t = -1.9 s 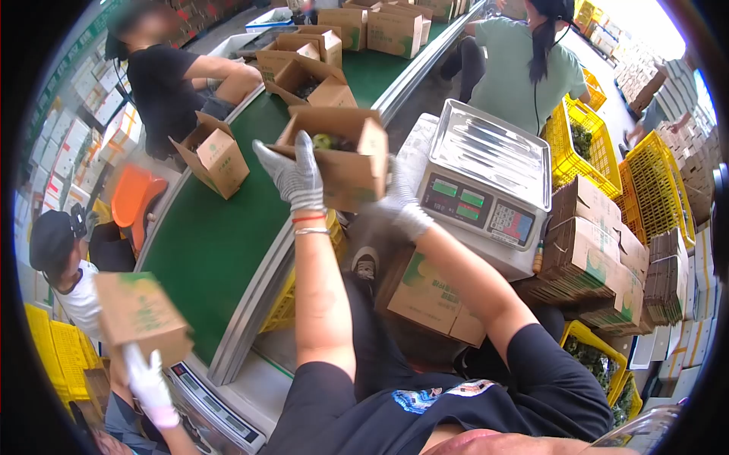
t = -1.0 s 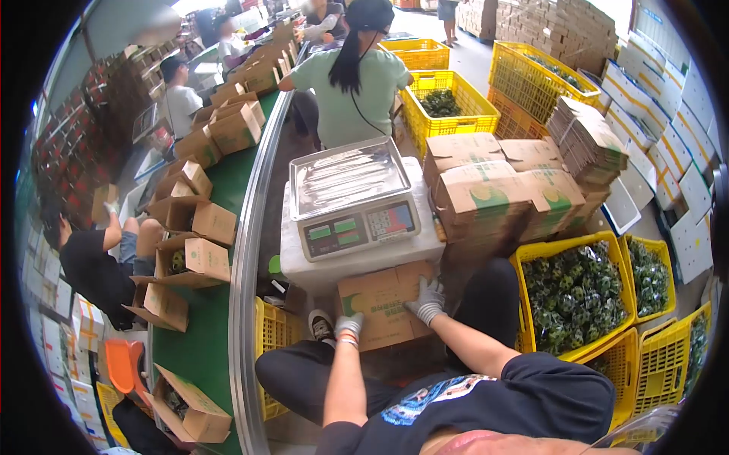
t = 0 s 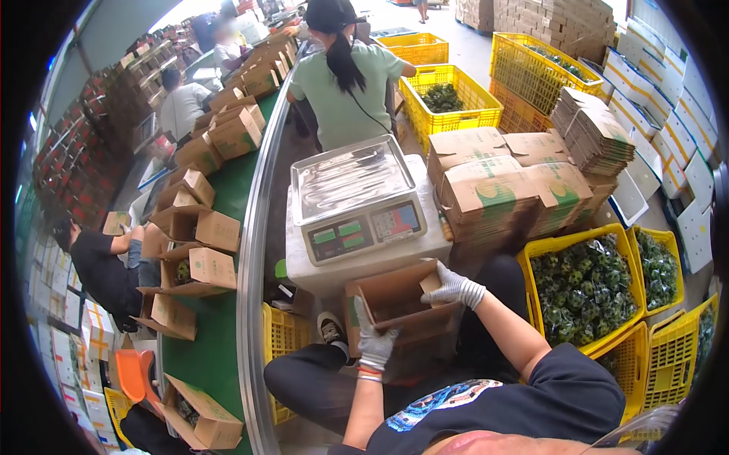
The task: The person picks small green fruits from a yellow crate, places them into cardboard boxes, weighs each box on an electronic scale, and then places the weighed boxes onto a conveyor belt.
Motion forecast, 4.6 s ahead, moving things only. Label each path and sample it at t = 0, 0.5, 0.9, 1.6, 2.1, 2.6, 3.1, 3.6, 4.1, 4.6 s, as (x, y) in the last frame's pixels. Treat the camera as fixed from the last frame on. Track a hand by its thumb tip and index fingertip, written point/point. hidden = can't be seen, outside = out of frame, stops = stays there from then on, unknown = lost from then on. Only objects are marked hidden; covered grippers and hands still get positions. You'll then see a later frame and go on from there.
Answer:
printed cardboard box: (404, 307) (406, 296) (404, 302) (402, 288) (471, 291) (487, 274) (611, 307) (614, 314) (601, 309) (600, 302)
left hand: (401, 326)/(357, 299) (387, 319)/(386, 322) (372, 309)/(346, 298) (373, 303)/(350, 282) (422, 316)/(416, 273) (409, 284)/(397, 255) (571, 275)/(566, 273) (573, 290)/(568, 291) (574, 296)/(575, 302) (572, 290)/(571, 294)
right hand: (420, 300)/(423, 262) (427, 313)/(430, 296) (419, 300)/(412, 260) (413, 290)/(421, 257) (581, 304)/(589, 294) (552, 322)/(562, 305) (542, 398)/(558, 396) (531, 400)/(554, 391) (528, 395)/(545, 381) (551, 380)/(549, 374)

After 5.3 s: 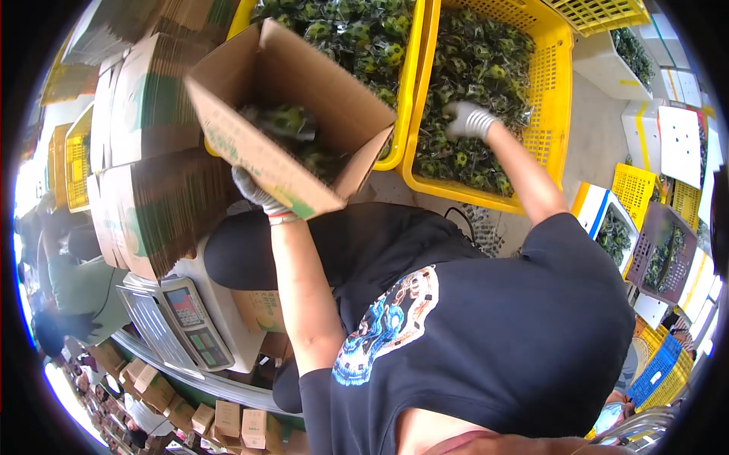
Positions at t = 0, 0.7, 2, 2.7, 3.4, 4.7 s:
printed cardboard box: (290, 123) (275, 137) (215, 213) (223, 159) (189, 192) (157, 385)
plastic-wrapped green fruit: hidden hidden hidden (465, 91) (147, 375) (147, 375)
left hand: (238, 164)/(252, 131) (229, 176)/(241, 139) (197, 271)/(201, 198) (188, 239)/(194, 171) (182, 288)/(161, 247) (185, 419)/(180, 416)
right hand: (444, 131)/(441, 105) (454, 151)/(434, 136) (412, 162)/(409, 140) (455, 98)/(455, 75) (268, 301)/(188, 218) (115, 373)/(105, 375)

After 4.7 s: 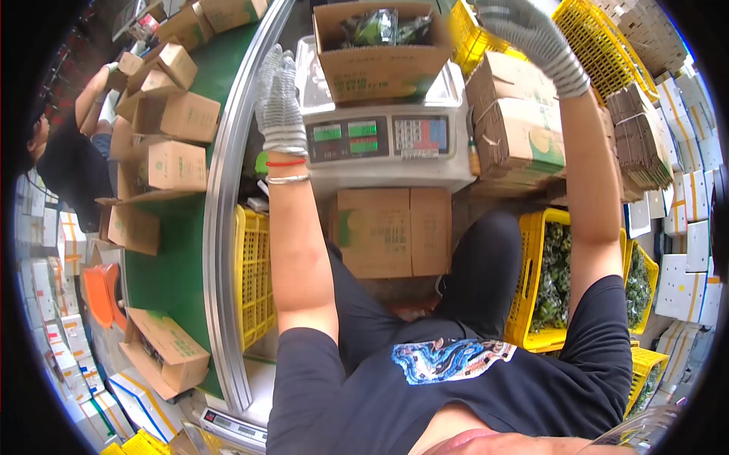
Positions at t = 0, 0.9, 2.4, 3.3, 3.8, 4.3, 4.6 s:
plastic-wrapped green fruit: hidden hidden (339, 10) (291, 75) (277, 86) (264, 77) (264, 82)
left hand: (285, 62)/(278, 48) (346, 79)/(327, 47) (377, 10)/(378, 13) (330, 54)/(331, 55) (376, 92)/(372, 69) (349, 73)/(342, 57) (316, 68)/(318, 50)
right hand: (486, 23)/outside (401, 26)/(397, 17) (542, 290)/(555, 276) (562, 273)/(579, 253) (532, 291)/(534, 275) (543, 289)/(559, 276) (545, 272)/(554, 256)

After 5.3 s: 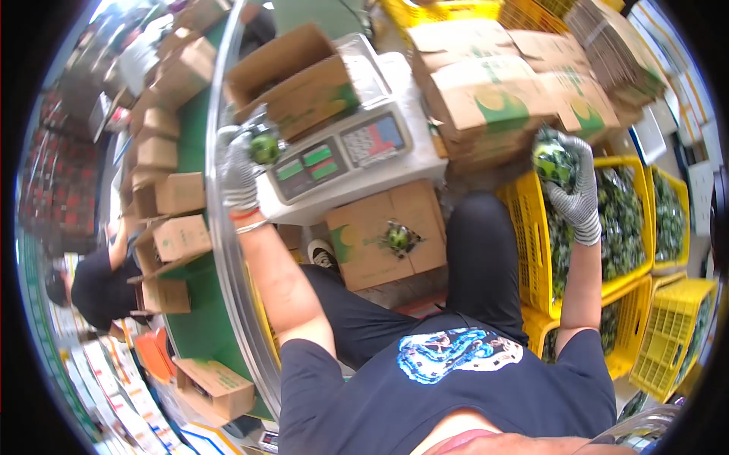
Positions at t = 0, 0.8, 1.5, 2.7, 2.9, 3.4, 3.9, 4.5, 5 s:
printed cardboard box: (293, 85) (293, 85) (293, 85) (213, 264) (193, 284) (178, 279) stops
plastic-wrapped green fruit: (263, 146) (290, 123) (369, 246) (369, 246) (369, 246) (372, 247) (377, 240) (598, 326) hidden
left hand: (247, 136)/(251, 136) (233, 145)/(238, 143) (231, 120)/(218, 111) (167, 309)/(162, 312) (218, 297)/(185, 322) (255, 273)/(213, 280) (366, 262)/(348, 264) (353, 271)/(344, 249) (349, 273)/(340, 258)
right hand: (549, 178)/(561, 142) (285, 116)/(273, 77) (355, 202)/(353, 187) (252, 294)/(225, 237) (227, 311)/(212, 262) (372, 275)/(355, 249) (381, 258)/(380, 238) (590, 325)/(599, 324) (424, 186)/(444, 158)

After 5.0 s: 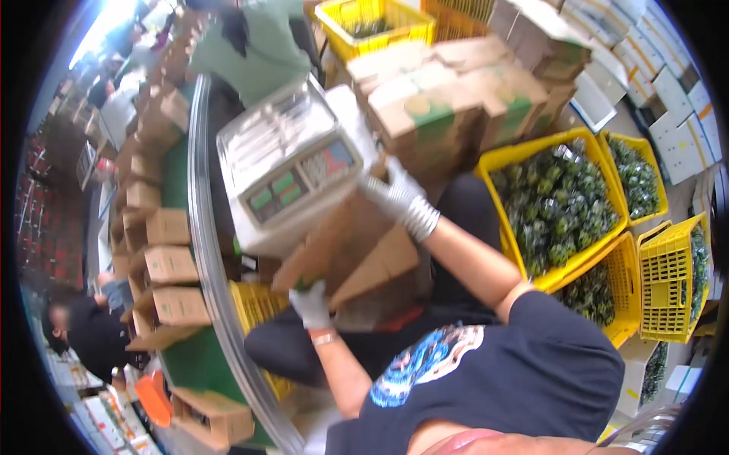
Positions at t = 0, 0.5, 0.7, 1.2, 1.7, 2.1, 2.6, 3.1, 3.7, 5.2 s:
printed cardboard box: (333, 245) (344, 256) (338, 256) (329, 252) (339, 248) (357, 236) (402, 247) (545, 197) (561, 239) (562, 244)
left hand: (318, 280)/(309, 267) (348, 296)/(327, 277) (347, 297)/(340, 288) (321, 270)/(292, 270) (320, 266)/(295, 261) (340, 253)/(321, 230) (367, 263)/(355, 214) (536, 187)/(516, 168) (541, 215)/(540, 213) (535, 222)/(543, 224)
right hand: (361, 183)/(379, 161) (357, 262)/(349, 219) (354, 250)/(359, 206) (355, 248)/(335, 219) (356, 244)/(356, 207) (360, 239)/(362, 210) (562, 309)/(578, 302) (555, 308)/(568, 307) (552, 313)/(561, 307) (608, 268)/(617, 252)

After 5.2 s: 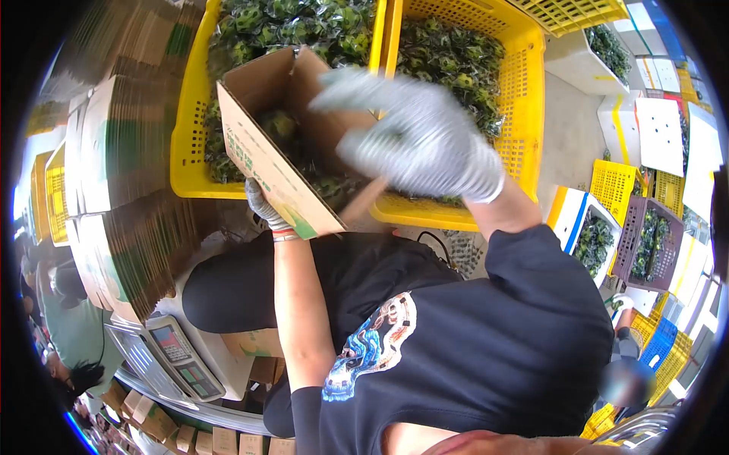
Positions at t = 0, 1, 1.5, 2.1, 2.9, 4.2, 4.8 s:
printed cardboard box: (298, 142) (311, 150) (319, 143) (268, 161) (156, 314) (144, 386) (144, 386)
plastic-wrapped green fruit: hidden hidden (459, 89) (211, 138) (211, 138) hidden hidden
left hand: (244, 183)/(262, 149) (241, 186)/(258, 154) (242, 183)/(259, 148) (216, 212)/(229, 172) (177, 395)/(145, 364) (190, 451)/(183, 449) (168, 435)/(164, 436)
right hand: (365, 127)/(345, 85) (430, 129)/(428, 107) (447, 93)/(450, 76) (453, 82)/(461, 69) (395, 141)/(394, 124) (202, 136)/(197, 118) (261, 147)/(253, 106)

